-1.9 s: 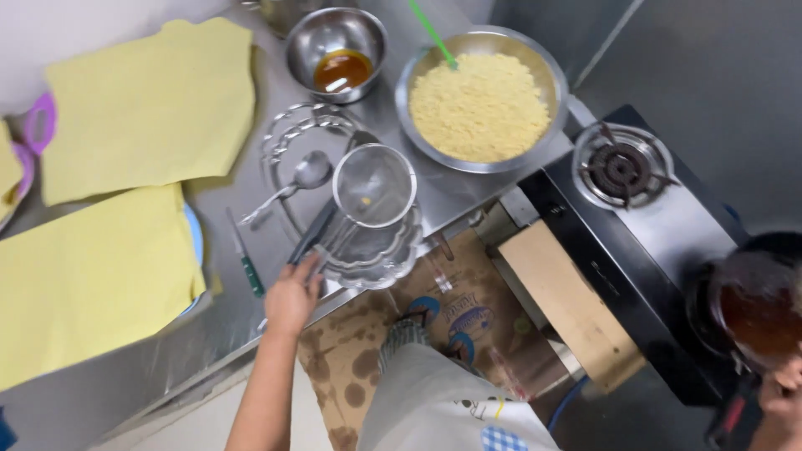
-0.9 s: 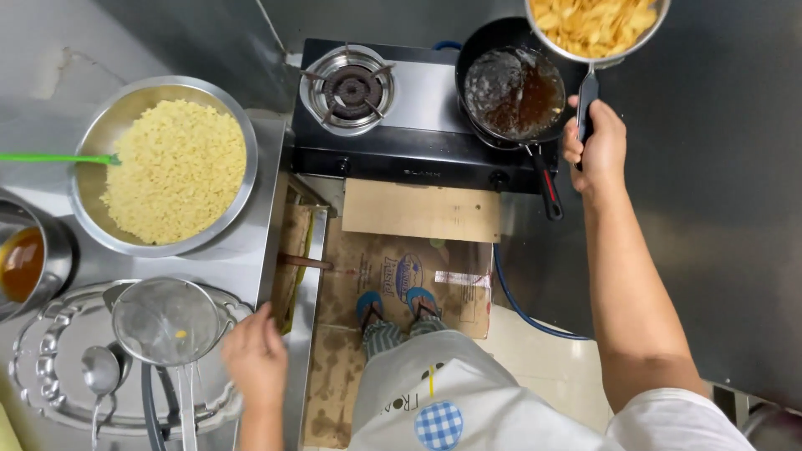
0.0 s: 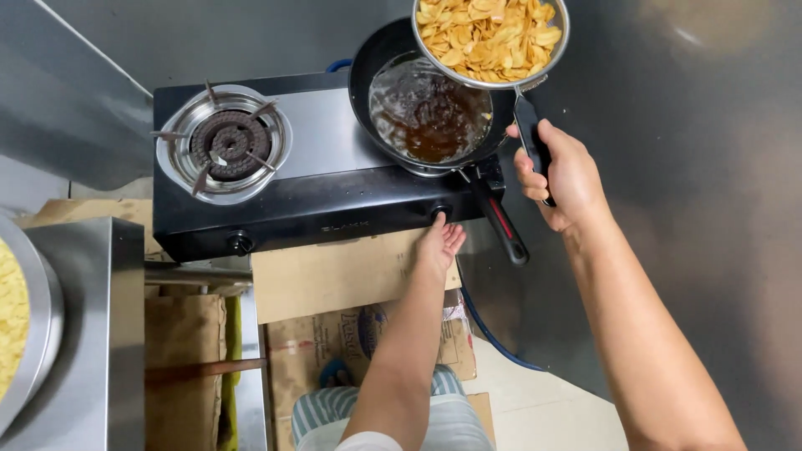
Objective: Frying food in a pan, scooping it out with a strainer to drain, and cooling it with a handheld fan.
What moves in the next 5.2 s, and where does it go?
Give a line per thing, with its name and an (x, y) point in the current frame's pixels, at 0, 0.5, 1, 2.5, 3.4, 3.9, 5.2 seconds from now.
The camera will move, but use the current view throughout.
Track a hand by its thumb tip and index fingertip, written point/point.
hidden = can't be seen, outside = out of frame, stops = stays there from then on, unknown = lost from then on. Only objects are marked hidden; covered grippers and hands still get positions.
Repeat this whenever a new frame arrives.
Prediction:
black-handled strainer of fried chips: (490, 30) (485, 29) (447, 57) outside hidden hidden outside
left hand: (441, 210)/(450, 223) (446, 217)/(434, 207) (393, 314)/(392, 295) outside outside outside unknown
right hand: (541, 119)/(511, 128) (534, 118)/(506, 126) (485, 141)/(464, 145) outside outside outside outside

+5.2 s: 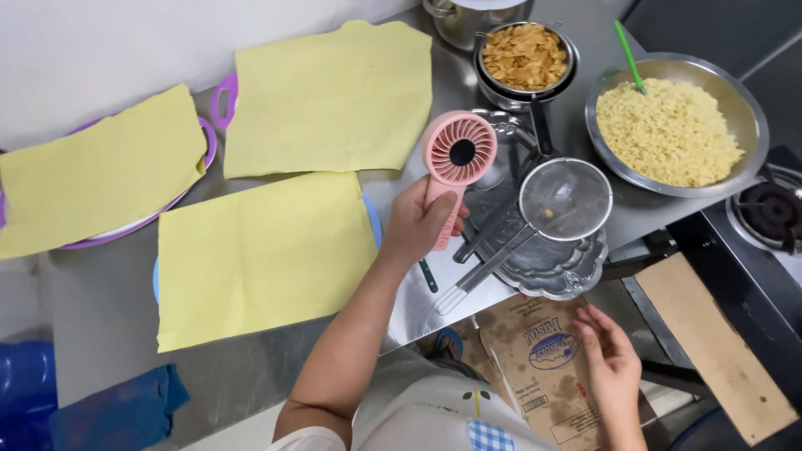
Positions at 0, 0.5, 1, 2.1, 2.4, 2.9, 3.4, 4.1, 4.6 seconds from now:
pink handheld fan: (456, 160) (451, 126) (428, 119) (460, 109) (465, 109) (468, 111) (464, 111) (423, 94) (425, 110)
left hand: (453, 195)/(461, 193) (447, 156)/(458, 154) (420, 148)/(428, 149) (436, 157)/(416, 133) (438, 155)/(421, 135) (438, 153)/(420, 133) (433, 149)/(423, 125) (403, 134)/(413, 118) (410, 141)/(421, 132)
right hand: (585, 329)/(588, 309) (564, 307)/(570, 286) (529, 289)/(535, 267) (504, 279)/(509, 257) (506, 279)/(509, 257) (509, 280)/(514, 258) (510, 281)/(514, 258) (509, 282)/(513, 260) (504, 281)/(507, 260)

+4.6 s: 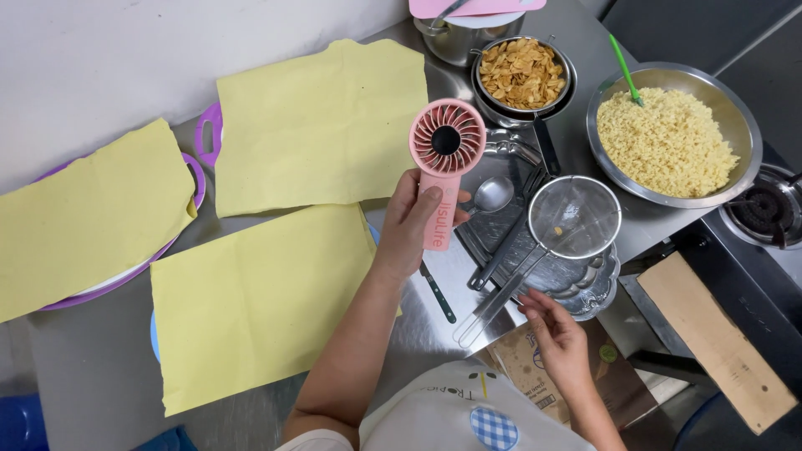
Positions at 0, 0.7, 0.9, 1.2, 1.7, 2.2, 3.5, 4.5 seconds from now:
pink handheld fan: (446, 152) (463, 173) (471, 175) (477, 181) (481, 182) (504, 161) (573, 36) (570, 45)
small green-handled knife: (435, 289) (435, 289) (435, 289) (435, 289) (435, 289) (435, 289) (419, 275) (496, 61)
left hand: (438, 190)/(445, 177) (459, 206)/(455, 191) (471, 210)/(466, 195) (481, 215)/(473, 197) (483, 216)/(475, 193) (473, 195)/(480, 178) (442, 298)/(422, 292) (478, 77)/(484, 69)
right hand: (531, 314)/(531, 291) (477, 273)/(481, 236) (464, 262)/(467, 227) (461, 248)/(459, 223) (484, 227)/(469, 206) (513, 194)/(492, 190) (588, 51)/(602, 47) (582, 69)/(603, 59)

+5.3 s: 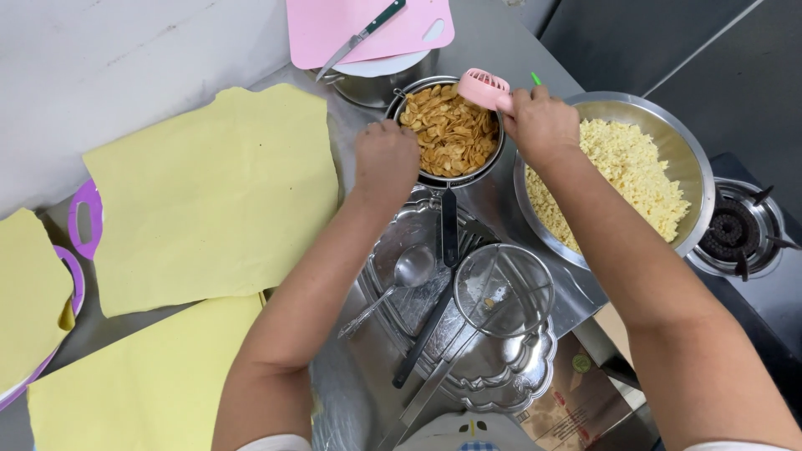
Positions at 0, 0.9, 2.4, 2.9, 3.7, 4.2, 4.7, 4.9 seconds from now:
black-handled strainer of fried chips: (449, 130) (449, 130) (393, 205) (348, 383) (354, 367) (338, 397) stops
pink handheld fan: (486, 91) (492, 96) (433, 122) (334, 290) (346, 350) (343, 352) (357, 333) (360, 340)
small green-handled knife: (411, 129) (323, 430) (323, 430) (323, 430) (323, 430) (300, 439) outside outside
small steel bowl: (446, 137) (446, 137) (391, 210) (348, 388) (352, 373) (346, 382) stops
left hand: (398, 146)/(400, 146) (393, 165)/(390, 165) (338, 251)/(327, 256) (297, 435)/outside (302, 410)/(297, 412) outside outside outside
right hand: (503, 117)/(522, 106) (507, 119)/(522, 113) (463, 138)/(464, 115) (364, 297)/(358, 262) (377, 365)/(374, 338) (374, 364)/(370, 339) (389, 348)/(385, 325) (390, 354)/(388, 333)

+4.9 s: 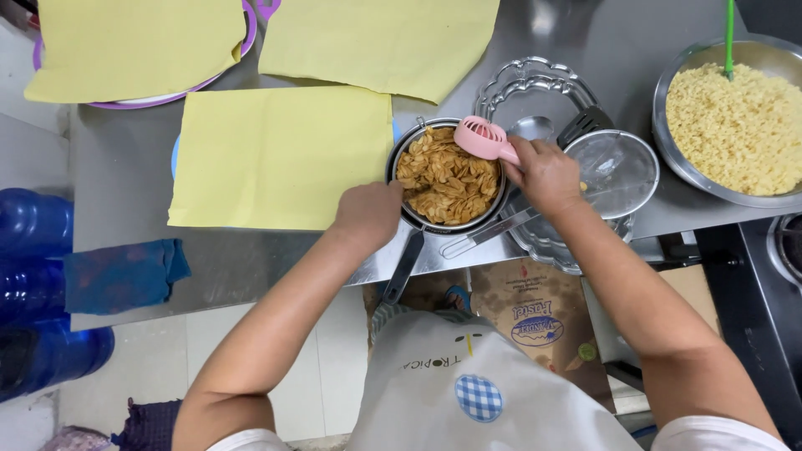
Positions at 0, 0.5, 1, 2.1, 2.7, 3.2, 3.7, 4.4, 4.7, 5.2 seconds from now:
small green-handled knife: (405, 190) (401, 191) (404, 191) (395, 181) (402, 212) (417, 220) (413, 211) (407, 179) (401, 179) (392, 178)
left hand: (389, 206)/(388, 212) (377, 208)/(383, 201) (391, 198)/(396, 193) (379, 181)/(383, 181) (380, 220)/(385, 217) (402, 240)/(405, 229) (400, 225)/(401, 220) (383, 191)/(385, 198) (372, 173)/(376, 188) (374, 174)/(375, 185)

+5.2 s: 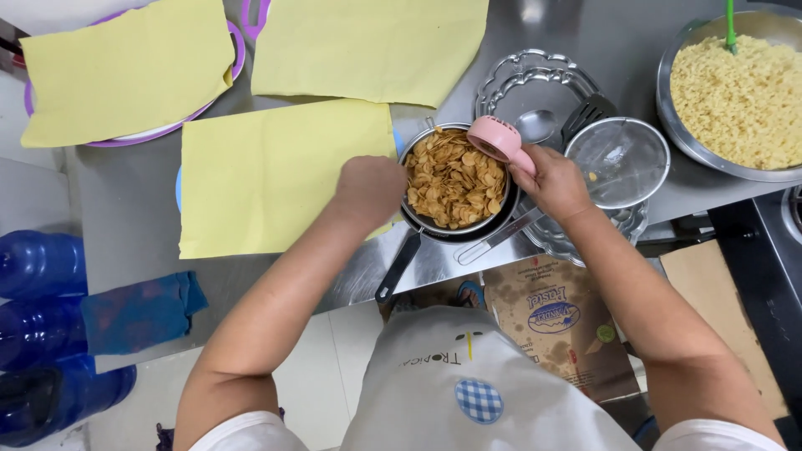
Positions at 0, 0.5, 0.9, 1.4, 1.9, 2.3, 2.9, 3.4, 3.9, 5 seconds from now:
small green-handled knife: (401, 193) (393, 192) (387, 198) (394, 192) (417, 185) (403, 173) (401, 176) (382, 194) (355, 190) (402, 144)
left hand: (382, 189)/(384, 201) (380, 198)/(384, 191) (378, 207)/(384, 198) (377, 204)/(385, 194) (398, 194)/(413, 192) (377, 180)/(389, 178) (377, 182)/(389, 181) (353, 207)/(365, 202) (320, 202)/(330, 202) (373, 148)/(386, 146)
right hand: (512, 170)/(517, 149) (512, 168)/(517, 148) (511, 167)/(518, 148) (513, 163)/(519, 144) (513, 166)/(519, 146) (512, 164)/(517, 144) (512, 162)/(517, 143) (512, 162)/(519, 144) (510, 162)/(518, 143) (517, 150)/(526, 130)

